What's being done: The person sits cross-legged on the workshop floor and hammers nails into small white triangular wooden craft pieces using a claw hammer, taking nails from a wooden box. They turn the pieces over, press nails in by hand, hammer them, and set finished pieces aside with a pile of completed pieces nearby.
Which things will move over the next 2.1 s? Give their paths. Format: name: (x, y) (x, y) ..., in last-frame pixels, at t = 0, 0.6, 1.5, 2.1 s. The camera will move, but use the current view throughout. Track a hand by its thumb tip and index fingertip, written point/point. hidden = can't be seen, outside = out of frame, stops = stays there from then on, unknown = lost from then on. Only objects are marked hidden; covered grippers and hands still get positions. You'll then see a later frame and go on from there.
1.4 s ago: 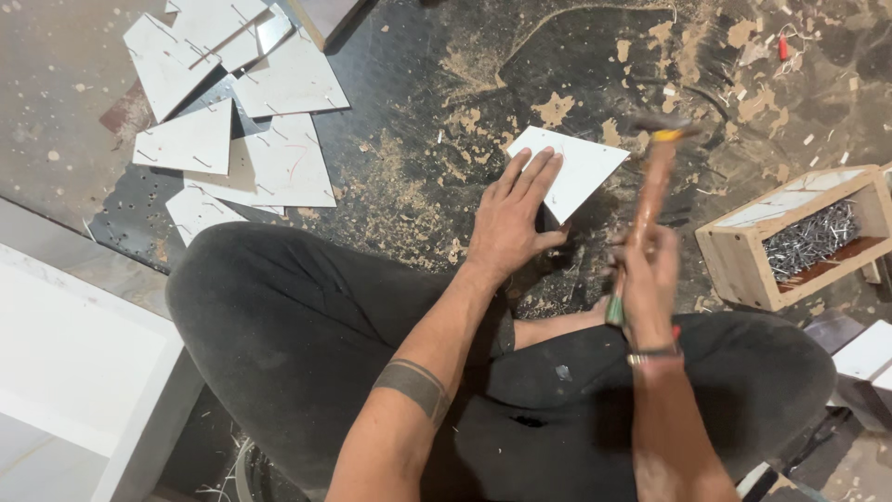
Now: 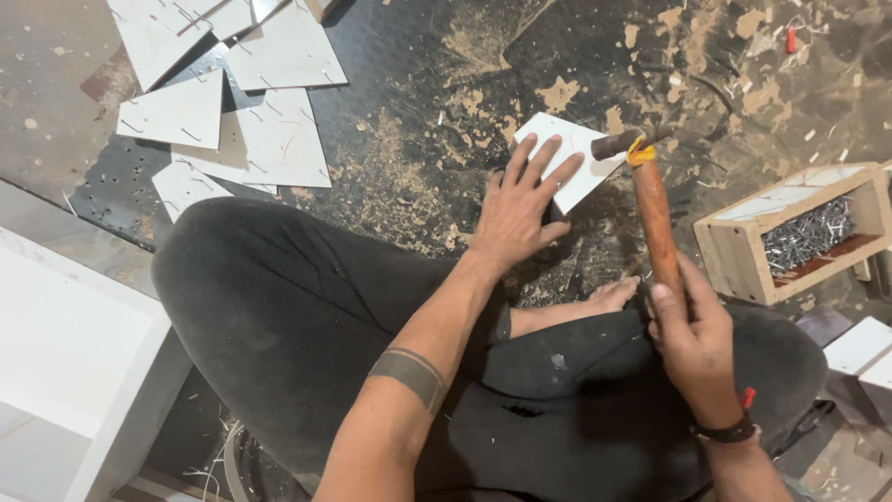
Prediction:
hammer with wooden handle: (655, 216) (642, 227) (734, 208) (708, 245)
left hand: (566, 231)/(578, 155) (566, 227)/(572, 161) (562, 238)/(557, 136) (557, 245)/(560, 139)
right hand: (657, 288)/(664, 251) (676, 296)/(696, 248) (734, 296)/(757, 247) (712, 293)/(728, 246)

